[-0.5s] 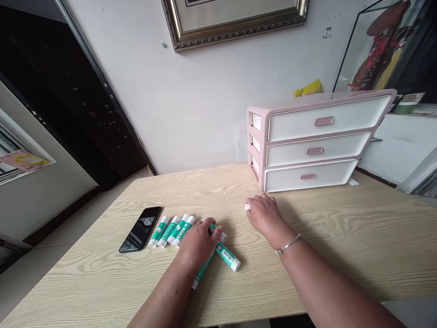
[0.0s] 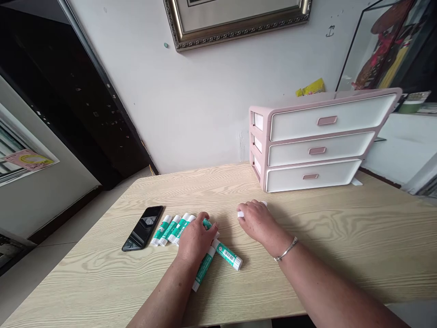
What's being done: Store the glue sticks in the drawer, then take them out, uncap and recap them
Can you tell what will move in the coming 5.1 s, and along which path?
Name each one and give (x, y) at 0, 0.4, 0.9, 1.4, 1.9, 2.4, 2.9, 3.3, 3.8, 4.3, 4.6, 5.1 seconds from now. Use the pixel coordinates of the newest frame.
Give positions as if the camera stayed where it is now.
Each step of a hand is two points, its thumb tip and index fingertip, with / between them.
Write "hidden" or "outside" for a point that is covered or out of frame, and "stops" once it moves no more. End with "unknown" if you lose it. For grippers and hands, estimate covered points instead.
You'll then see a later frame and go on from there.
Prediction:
green and white glue stick: (208, 226) (205, 218) (211, 224) (212, 226) (213, 227) (200, 226) (188, 230) (190, 227) (197, 228) (189, 225) stops
green and white glue stick: (203, 268) (203, 268) (203, 268) (203, 268) (203, 268) (203, 268) (203, 268) (203, 268) (203, 268) (203, 268) (202, 265) (204, 253)
white glue stick cap: (240, 214) (230, 213) (226, 208) (220, 216) (218, 220) (204, 217) (187, 218) (191, 218) (200, 224) (193, 222) stops
white glue stick cap: hidden (265, 211) (265, 211) (265, 211) (265, 211) (265, 211) (265, 211) (265, 211) (265, 211) (260, 207) (258, 210) (255, 210)
left hand: (216, 223)/(211, 221) (208, 218)/(200, 204) (218, 225)/(221, 219) (219, 232)/(220, 224) (221, 234)/(223, 229) (202, 223)/(205, 235) (188, 216)/(191, 240) (192, 214)/(193, 239) (201, 227)/(193, 234) (211, 232)/(203, 243) (218, 244)/(208, 250) (205, 262)/(207, 258)
right hand: (241, 216)/(240, 216) (230, 213)/(228, 208) (227, 209)/(226, 203) (223, 217)/(221, 209) (219, 226)/(215, 215) (229, 211)/(226, 205) (229, 213)/(225, 214) (230, 213)/(226, 214) (238, 213)/(235, 215) (260, 208)/(262, 207) (263, 211)/(260, 209) (262, 212)/(255, 210)

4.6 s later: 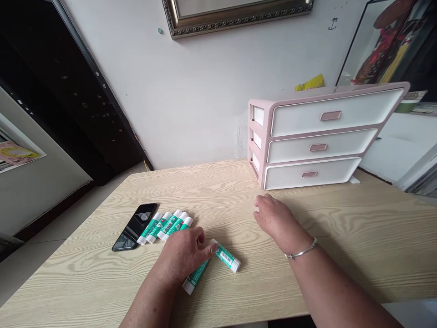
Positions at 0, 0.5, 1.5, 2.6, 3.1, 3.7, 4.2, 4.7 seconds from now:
green and white glue stick: (197, 272) (201, 258) (206, 229) (205, 236) (190, 231) (195, 230) (196, 229) (199, 233)
green and white glue stick: (225, 256) (225, 256) (225, 256) (225, 256) (225, 256) (225, 256) (258, 202) (245, 212)
white glue stick cap: (256, 209) (253, 208) (216, 218) (212, 227) (193, 222) (200, 224) stops
left hand: (215, 244)/(204, 250) (200, 263)/(203, 259) (213, 234)/(215, 225) (218, 240)/(220, 231) (195, 219)/(189, 246) (204, 224)/(196, 238) (197, 229)/(195, 232) (206, 228)/(207, 235)
right hand: (262, 209)/(258, 207) (260, 210)/(253, 208) (221, 220)/(216, 212) (213, 233)/(207, 222) (240, 202)/(235, 196) (266, 191)/(265, 187) (261, 203)/(260, 200) (248, 214)/(245, 209)

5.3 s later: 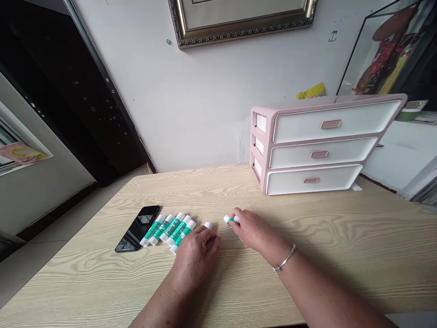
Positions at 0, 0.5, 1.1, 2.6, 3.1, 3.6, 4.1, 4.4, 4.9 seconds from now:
green and white glue stick: (152, 231) (152, 231) (152, 231) (152, 231) (152, 231) (152, 231) (152, 231) (156, 223) (175, 227)
green and white glue stick: (161, 230) (161, 230) (161, 230) (161, 230) (161, 230) (161, 230) (161, 230) (167, 224) (181, 229)
green and white glue stick: (172, 227) (172, 227) (172, 227) (172, 227) (172, 227) (172, 227) (175, 224) (176, 223) (188, 233)
green and white glue stick: (179, 231) (179, 231) (179, 231) (179, 231) (179, 231) (179, 231) (180, 228) (181, 227) (196, 237)
green and white glue stick: (184, 236) (184, 236) (184, 236) hidden hidden hidden (186, 232) (185, 235) (202, 241)
green and white glue stick: (206, 230) (208, 229) hidden (223, 247) (223, 247) (223, 247) (217, 250) stops
green and white glue stick: (233, 222) (228, 220) (214, 227) (194, 233) (182, 233) (200, 227) (204, 242) (208, 244) (210, 244)
white glue stick cap: (191, 224) (191, 224) (191, 224) hidden hidden hidden (188, 227) (191, 225) (206, 227)
white glue stick cap: (208, 225) (210, 226) hidden (226, 231) (226, 231) (226, 231) (219, 235) stops
white glue stick cap: (236, 219) (233, 215) (218, 216) (196, 220) (185, 221) (204, 220) (209, 229) (211, 230) (212, 230)
left hand: (218, 237)/(218, 245) (221, 237)/(220, 246) (224, 234)/(222, 231) (194, 224)/(202, 233) (182, 217)/(186, 241) (205, 225)/(199, 232) (189, 227)/(186, 226) (174, 226)/(165, 221) (192, 236)/(184, 227)
right hand: (231, 223)/(233, 220) (223, 224)/(226, 217) (217, 222)/(218, 222) (228, 212)/(223, 201) (229, 209)/(224, 207) (229, 214)/(226, 215) (218, 242)/(215, 230) (218, 242)/(214, 229) (219, 238)/(215, 228)

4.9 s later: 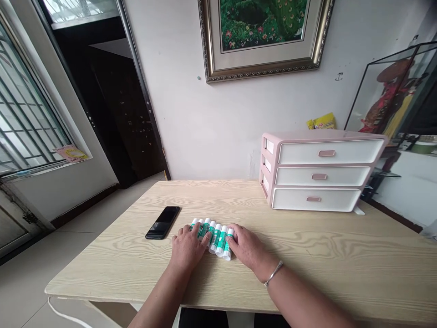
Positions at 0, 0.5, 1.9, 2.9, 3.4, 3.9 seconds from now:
green and white glue stick: (193, 224) (196, 234) (196, 242) stops
green and white glue stick: (199, 226) (204, 237) (205, 230) stops
green and white glue stick: (203, 231) (211, 227) stops
green and white glue stick: (210, 234) (218, 228) stops
green and white glue stick: (215, 238) (226, 237) stops
green and white glue stick: (229, 243) (240, 240) (243, 240) (243, 240) (238, 232) hidden
green and white glue stick: (222, 241) (234, 238) (234, 238) (234, 238) (232, 235) (230, 234)
white glue stick cap: (231, 231) (236, 227) (240, 228) (240, 228) hidden hidden
white drawer with pink handle: (314, 199) (314, 199) hidden (328, 215) stops
left hand: (208, 232)/(200, 225) (202, 233)/(196, 235) (200, 216)/(199, 226) (200, 218)/(199, 227) stops
right hand: (230, 236)/(227, 229) (241, 228)/(238, 226) unknown

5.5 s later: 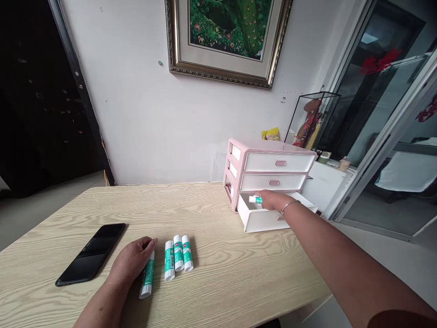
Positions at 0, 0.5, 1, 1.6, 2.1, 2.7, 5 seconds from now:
green and white glue stick: (169, 260) (169, 260) (169, 260) (169, 254) (176, 257) (173, 262) (202, 239)
green and white glue stick: (178, 252) (178, 252) (178, 252) (171, 248) (180, 250) (197, 242) hidden
left hand: (157, 238)/(153, 251) (157, 238)/(153, 252) (157, 239)/(152, 253) (156, 239)/(151, 254) (164, 242)/(162, 246) (161, 243)/(159, 251) (158, 243)/(157, 252)

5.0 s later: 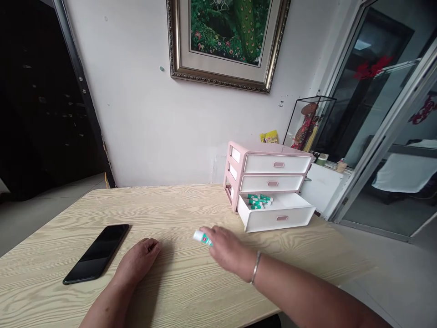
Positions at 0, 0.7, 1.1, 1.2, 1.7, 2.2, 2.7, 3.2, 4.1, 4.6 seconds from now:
green and white glue stick: (204, 239) (259, 200) hidden hidden hidden hidden hidden hidden hidden hidden
white drawer with pink handle: (281, 218) (281, 218) (281, 218) (281, 218) (281, 218) (272, 206) (269, 203) stops
left hand: (161, 243)/(160, 251) (161, 242)/(159, 251) (161, 243)/(159, 251) (161, 243)/(159, 250) (160, 243)/(158, 250) (161, 243)/(159, 252) (161, 242)/(159, 252) (163, 242)/(160, 251) (173, 220)/(172, 190) (154, 235)/(143, 192)
right hand: (216, 244)/(205, 228) (258, 208)/(256, 201) (264, 199)/(263, 194) (271, 200)/(271, 198) (270, 218)/(278, 218) (261, 206)/(269, 207) (259, 203)/(266, 203) (241, 218)/(242, 214) (213, 208)/(208, 185) (224, 210)/(222, 183)

